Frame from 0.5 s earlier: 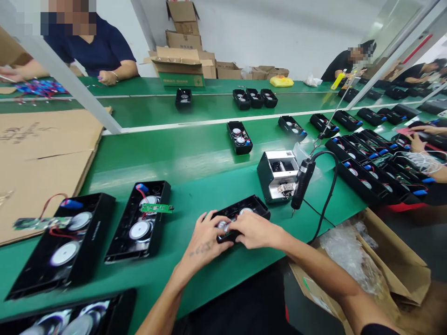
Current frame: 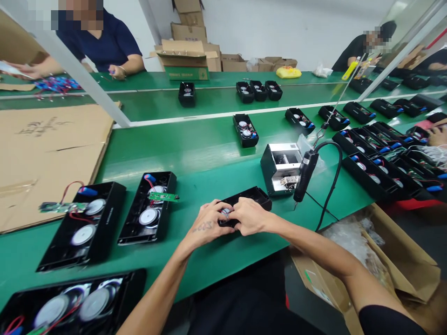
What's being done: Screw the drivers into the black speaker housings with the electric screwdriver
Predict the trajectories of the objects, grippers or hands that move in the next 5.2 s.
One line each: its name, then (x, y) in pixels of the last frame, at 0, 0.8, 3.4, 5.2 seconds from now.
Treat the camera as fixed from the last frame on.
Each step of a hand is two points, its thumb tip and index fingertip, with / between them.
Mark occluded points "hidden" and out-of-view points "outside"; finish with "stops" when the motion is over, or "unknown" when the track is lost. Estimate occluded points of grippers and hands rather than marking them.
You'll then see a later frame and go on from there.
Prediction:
black electric screwdriver: (305, 175) (313, 182) (313, 157) (314, 180)
black speaker housing: (242, 209) (241, 216) (239, 215) (235, 195)
left hand: (232, 229)/(232, 226) (233, 236)/(231, 234) (248, 231)/(245, 223) (216, 189)/(218, 193)
right hand: (235, 227)/(229, 222) (298, 182)/(303, 181) (287, 168)/(296, 164) (301, 193)/(320, 182)

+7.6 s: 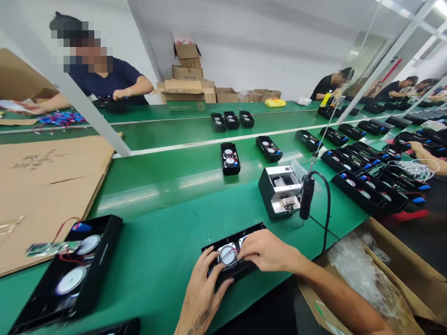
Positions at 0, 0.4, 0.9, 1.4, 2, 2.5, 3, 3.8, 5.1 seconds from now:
black electric screwdriver: (307, 196) (307, 196) (307, 196) (307, 196) (307, 196) (315, 205) (311, 211) (303, 224) (325, 184)
black speaker housing: (234, 252) (238, 251) (237, 251) (234, 238) (241, 247) (237, 252) (241, 244) stops
left hand: (225, 272)/(224, 265) (221, 275)/(227, 269) (230, 276)/(232, 267) (229, 258)/(220, 255) (230, 272)/(230, 268) (233, 274)/(229, 271) (237, 262)/(236, 263) (240, 267)/(238, 263) (240, 262)/(236, 263)
right hand: (244, 258)/(237, 263) (244, 266)/(240, 276) (242, 280)/(232, 271) (236, 254)/(224, 246) (266, 221)/(270, 210) (301, 204)/(307, 200) unknown

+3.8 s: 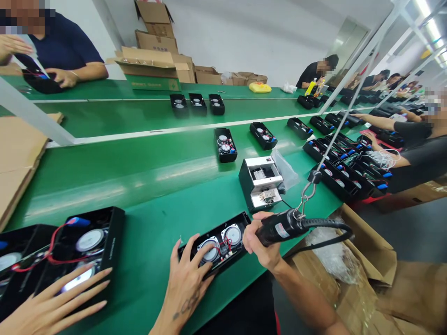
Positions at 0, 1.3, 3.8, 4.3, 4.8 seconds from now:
black electric screwdriver: (279, 228) (302, 179) (288, 174) (269, 204) (238, 253)
black speaker housing: (218, 245) (224, 248) (222, 245) (212, 250) (205, 253)
left hand: (215, 269)/(213, 266) (216, 264)/(211, 266) (217, 262)/(211, 266) (220, 263)/(217, 262) (216, 261)/(219, 257)
right hand: (248, 233)/(254, 219) (280, 175)/(288, 174) (267, 181)/(275, 179) unknown

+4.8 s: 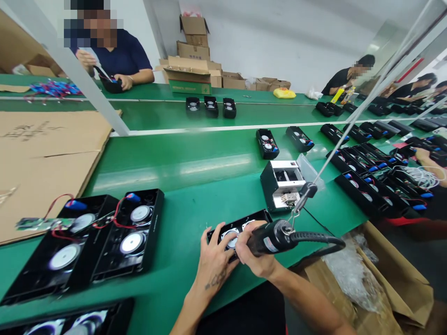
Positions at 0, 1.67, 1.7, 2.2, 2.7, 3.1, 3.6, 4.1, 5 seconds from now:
black electric screwdriver: (269, 239) (307, 197) stops
black speaker housing: (237, 235) (237, 136) stops
black speaker housing: (133, 233) (133, 233) (133, 233) (139, 235) (217, 242) (237, 238) (239, 240) stops
left hand: (237, 250)/(240, 247) (209, 169)/(209, 159) (206, 174)/(206, 163) (159, 255)/(165, 234) (229, 274)/(241, 265) (216, 255)/(221, 252) (218, 256)/(221, 250) (225, 259)/(228, 249) (226, 261)/(235, 254)
right hand: (236, 245)/(245, 231) (290, 225)/(297, 216) (290, 225)/(297, 217) (246, 250)/(243, 240) (235, 237)/(215, 227) (264, 226)/(256, 226) (245, 259)/(243, 252) (240, 257)/(236, 261) (245, 261)/(237, 259)

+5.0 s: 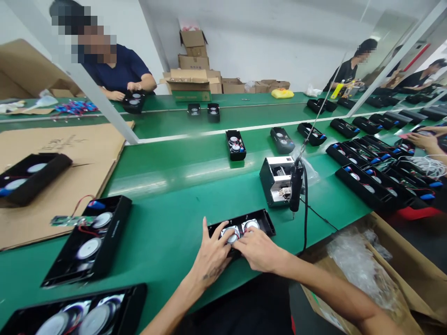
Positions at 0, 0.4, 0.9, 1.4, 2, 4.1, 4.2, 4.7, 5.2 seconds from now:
black electric screwdriver: (296, 187) (296, 187) (296, 187) (296, 187) (312, 197) (296, 213) (296, 212) (299, 207) (300, 202)
black speaker housing: (241, 233) (240, 221) (241, 221) (241, 224) (242, 232) stops
left hand: (229, 252)/(236, 245) (233, 236)/(224, 233) (234, 238)/(223, 232) (233, 243)/(229, 237) (231, 247)/(233, 250) (239, 248)/(238, 245) stops
right hand: (245, 250)/(238, 249) (234, 237)/(228, 226) (233, 238)/(229, 229) (236, 237)/(226, 229) (298, 195)/(303, 191) (266, 218)/(273, 208) (265, 220)/(271, 208) (270, 214)/(277, 203) (273, 210)/(279, 201)

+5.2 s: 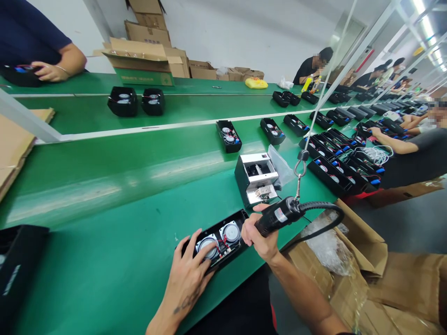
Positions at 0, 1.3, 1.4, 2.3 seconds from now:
black electric screwdriver: (277, 217) (265, 243) (293, 212) hidden
left hand: (213, 265)/(212, 263) (212, 258)/(212, 261) (212, 256)/(211, 260) (218, 254)/(219, 251)
right hand: (248, 224)/(255, 211) (238, 236)/(240, 229) (260, 206)/(260, 198) unknown

